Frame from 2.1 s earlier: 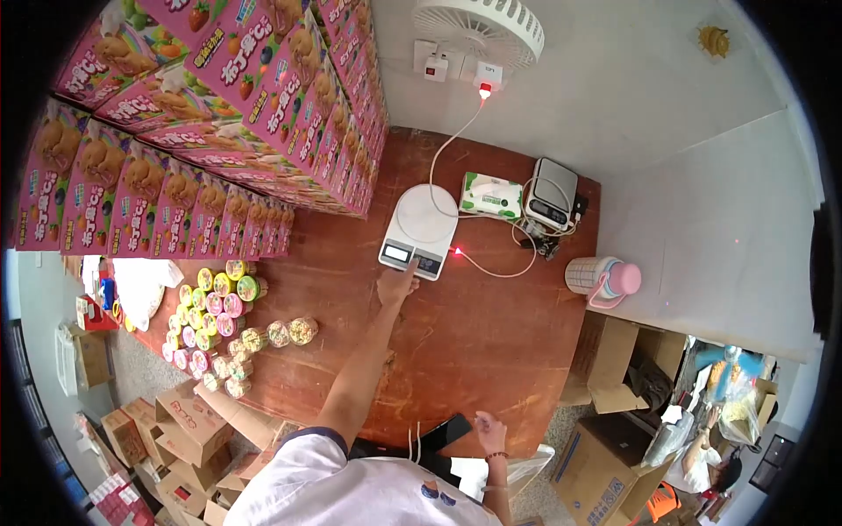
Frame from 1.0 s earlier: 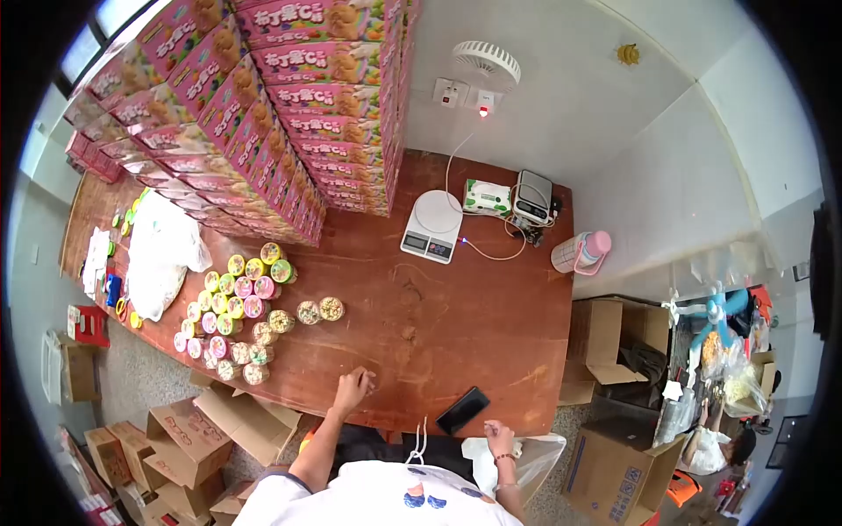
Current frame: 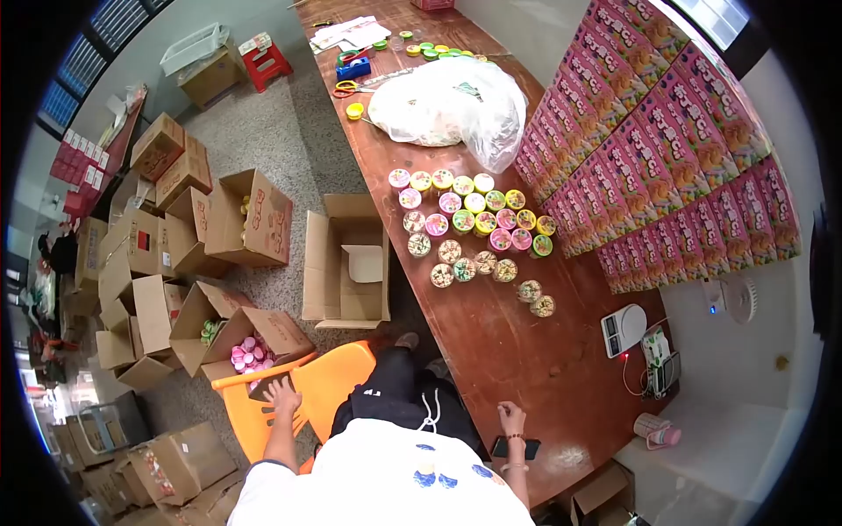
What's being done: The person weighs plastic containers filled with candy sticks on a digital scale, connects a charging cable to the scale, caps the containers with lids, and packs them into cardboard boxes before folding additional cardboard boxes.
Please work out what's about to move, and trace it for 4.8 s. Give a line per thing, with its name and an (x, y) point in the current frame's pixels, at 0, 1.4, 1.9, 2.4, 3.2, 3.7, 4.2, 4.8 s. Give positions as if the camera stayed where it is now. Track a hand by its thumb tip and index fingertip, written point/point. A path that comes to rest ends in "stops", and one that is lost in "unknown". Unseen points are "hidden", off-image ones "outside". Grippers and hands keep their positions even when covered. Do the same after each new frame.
orange plastic chair: (300, 394) (305, 436) (345, 381) stops
left hand: (300, 393)/(284, 377) (322, 429)/(324, 425) (298, 332)/(297, 334) (330, 290)/(333, 291) (344, 282)/(345, 282) (341, 273)/(341, 273) (340, 284)/(341, 283) (393, 389)/(396, 386)
right hand: (499, 406)/(501, 403) (456, 394)/(458, 392) (401, 354)/(404, 354) (403, 316)/(404, 314) (404, 299)/(408, 294) (396, 295)/(402, 286) (389, 297)/(393, 295) (401, 385)/(399, 382)

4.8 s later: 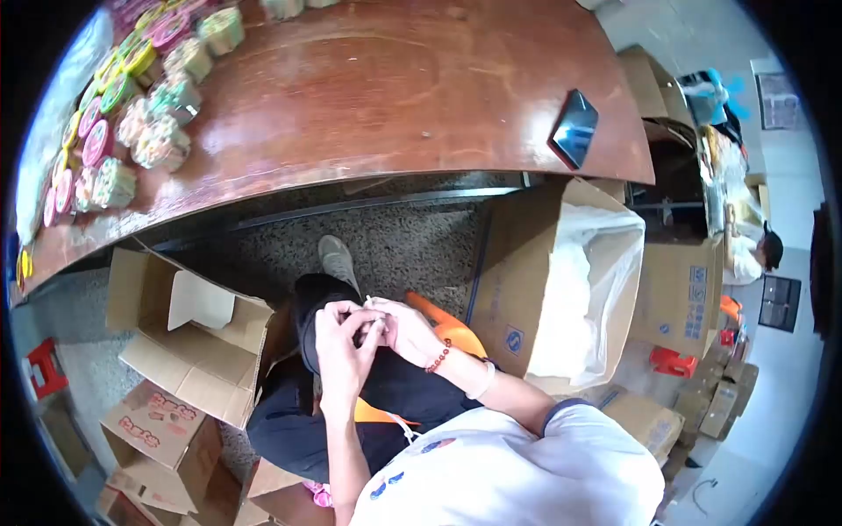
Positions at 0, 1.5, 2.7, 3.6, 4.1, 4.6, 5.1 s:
large open cardboard carton: (195, 329) (195, 329) (195, 329) (195, 329) (195, 329) (184, 315) (133, 365)
left hand: (378, 326)/(373, 316) (386, 303)/(374, 299) (393, 325)/(384, 324) (333, 369)/(329, 360) (247, 476)/(239, 474) (214, 383)/(218, 388) (163, 429)/(169, 433)
right hand: (379, 302)/(368, 306) (444, 288)/(445, 289) (562, 223)/(558, 226) (541, 286)/(559, 262) (295, 378)/(277, 341) (244, 301)/(242, 269) (162, 344)/(153, 323)

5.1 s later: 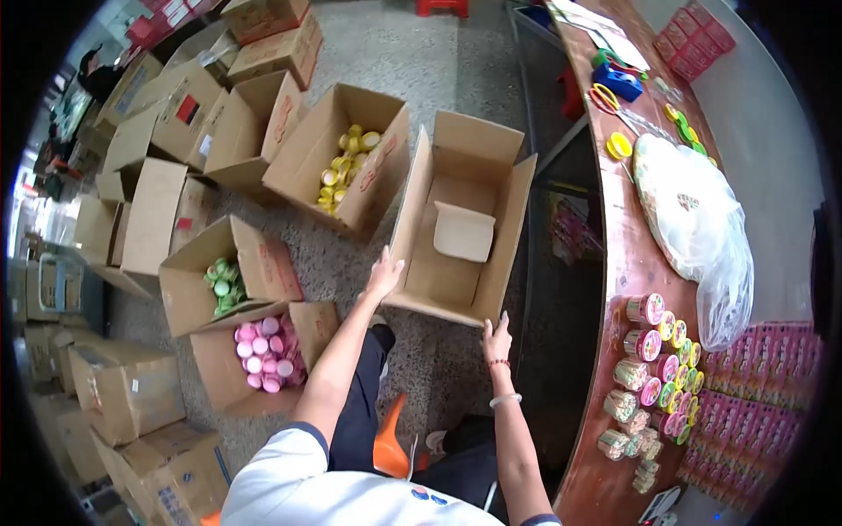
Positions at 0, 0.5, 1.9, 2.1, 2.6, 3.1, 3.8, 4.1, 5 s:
orange plastic chair: (391, 447) (292, 465) (416, 520) stops
large open cardboard carton: (460, 224) (548, 126) stops
yellow plastic lid: hidden (678, 95) (670, 116) (674, 117) (725, 236) (737, 299) (788, 358) (801, 329) (788, 328)
clear container of candy sticks: (629, 375) (629, 375) (629, 375) (629, 375) (636, 350) (606, 376) (733, 376) (753, 355) (761, 350)
left hand: (400, 258)/(388, 251) (287, 443)/(278, 446) (670, 122)/(672, 104) (679, 126)/(678, 112) (733, 220)/(724, 239) (748, 282)/(738, 305) (799, 364)/(792, 363) unknown
right hand: (487, 321)/(505, 312) (514, 472)/(521, 484) (688, 347)/(682, 348) (688, 310)/(698, 327) (692, 321)/(707, 331) (652, 363)/(658, 396) (790, 348)/(786, 387) (803, 332)/(803, 353) (807, 342)/(794, 355)

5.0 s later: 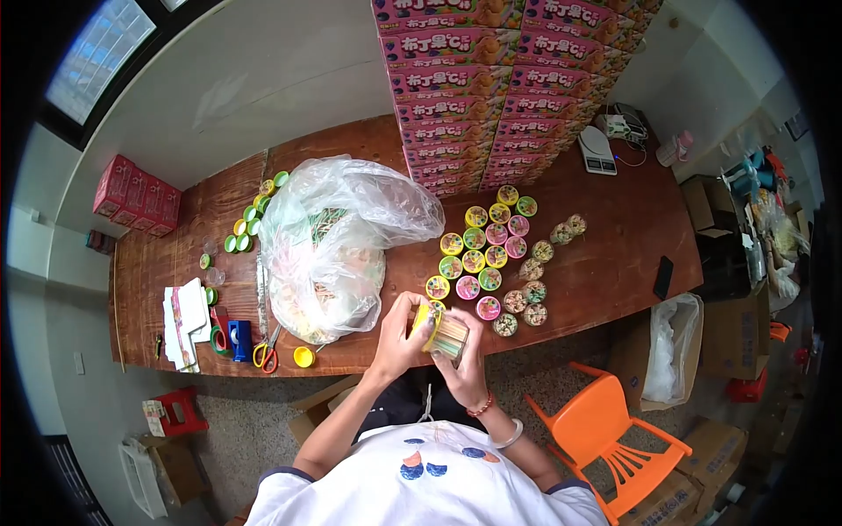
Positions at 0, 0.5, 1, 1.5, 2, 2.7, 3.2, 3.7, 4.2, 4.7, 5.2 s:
large open cardboard carton: (324, 408) (324, 408) (324, 408) (324, 408) (324, 408) (324, 408) (324, 408) (324, 408) (324, 408) (324, 408) (342, 426)
yellow plastic lid: (426, 325) (439, 378) (403, 285) (410, 286) stops
clear container of candy sticks: (449, 337) (444, 377) (401, 292) (412, 291) stops
green plastic lid: (243, 242) (243, 242) (243, 242) (243, 242) (277, 241) (361, 300) (374, 314) (409, 404) (424, 384) (399, 328) (399, 328)
clear container of candy sticks: (505, 323) (505, 323) (505, 324) (493, 324) (361, 266) (387, 311) (396, 326) (417, 401) (437, 389) (401, 331) (401, 331)
left hand: (435, 327)/(425, 308) (456, 389)/(454, 351) (408, 289)/(395, 269) (253, 243)/(233, 246) (273, 253)/(266, 223) (359, 302)/(363, 271) (378, 325)/(367, 307) (404, 406)/(404, 381) (420, 388)/(408, 366) (392, 366)/(368, 367) (399, 441)/(395, 440)
right hand: (440, 345)/(452, 313) (441, 343)/(424, 368) (490, 329)/(515, 316) (480, 310)/(507, 292) (348, 279)/(367, 246) (382, 288)/(370, 291) (397, 319)/(383, 320) (405, 382)/(402, 399) (416, 373)/(414, 388) (456, 366)/(465, 381) (459, 412)/(464, 412)

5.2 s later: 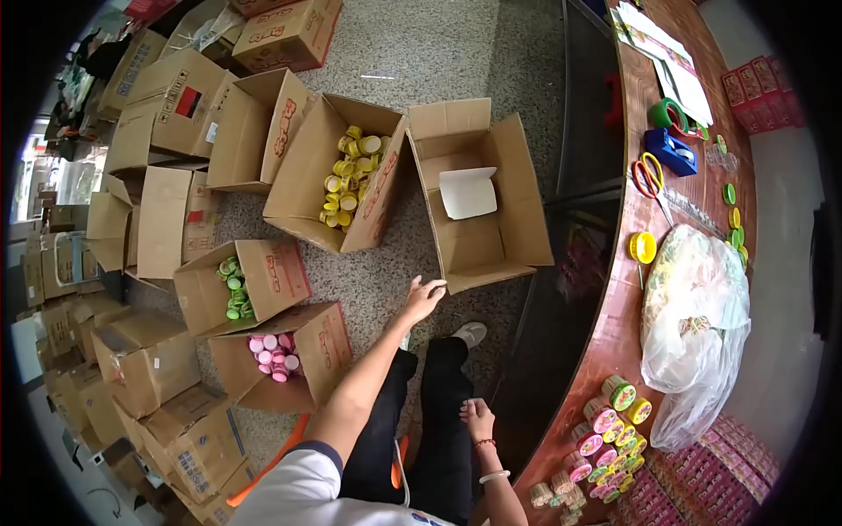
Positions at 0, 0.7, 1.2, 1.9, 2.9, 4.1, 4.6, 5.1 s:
large open cardboard carton: (476, 195) (455, 252) (631, 356) stops
pink and white display box: (467, 192) (455, 249) (477, 341) (710, 370) (698, 412) stops
green plastic lid: (741, 246) (741, 246) (741, 246) (741, 246) (741, 246) (701, 446) (697, 471) (679, 464)
clear container of candy sticks: (569, 489) (569, 489) (569, 489) (569, 489) (593, 505) (708, 495) (692, 505) (680, 470)
left hand: (444, 291)/(442, 280) (401, 334)/(408, 321) (467, 338)/(462, 278) (715, 378)/(714, 355) (742, 255)/(748, 236) (731, 493)/(727, 480) (713, 513)/(719, 498) (691, 504)/(706, 487)
right hand: (470, 398)/(465, 401) (467, 241)/(469, 239) (529, 402)/(528, 379) outside (595, 508)/(612, 509) (710, 503)/(727, 502) (701, 523)/(704, 507) (685, 465)/(683, 475)

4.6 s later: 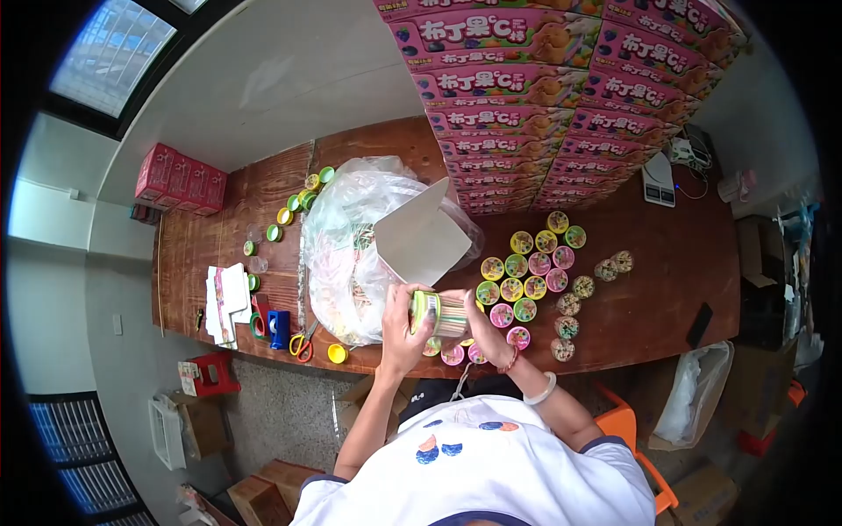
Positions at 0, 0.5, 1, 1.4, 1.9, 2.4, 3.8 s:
green plastic lid: (424, 313) (445, 300) (430, 238) (448, 229) stops
clear container of candy sticks: (450, 316) (451, 296) (430, 243) (448, 236) stops
green plastic lid: (274, 233) (274, 233) (274, 233) (274, 233) (285, 203) (344, 263) (462, 305)
yellow plastic lid: hidden hidden hidden hidden (289, 191) (355, 253) hidden
clear container of candy sticks: (568, 304) (568, 304) (568, 304) (568, 304) (568, 304) (569, 303) (486, 312)
left hand: (430, 310)/(422, 290) (460, 298)/(441, 274) (440, 240)/(422, 224) (324, 197)/(333, 201) (299, 188)/(289, 191) (360, 268)/(340, 246) (469, 300)/(462, 285)
right hand: (459, 303)/(445, 300) (448, 283)/(445, 306) (457, 237)/(464, 228) (465, 255)/(472, 259) (551, 291)/(554, 291) (555, 305)/(580, 303) (499, 303)/(481, 288)

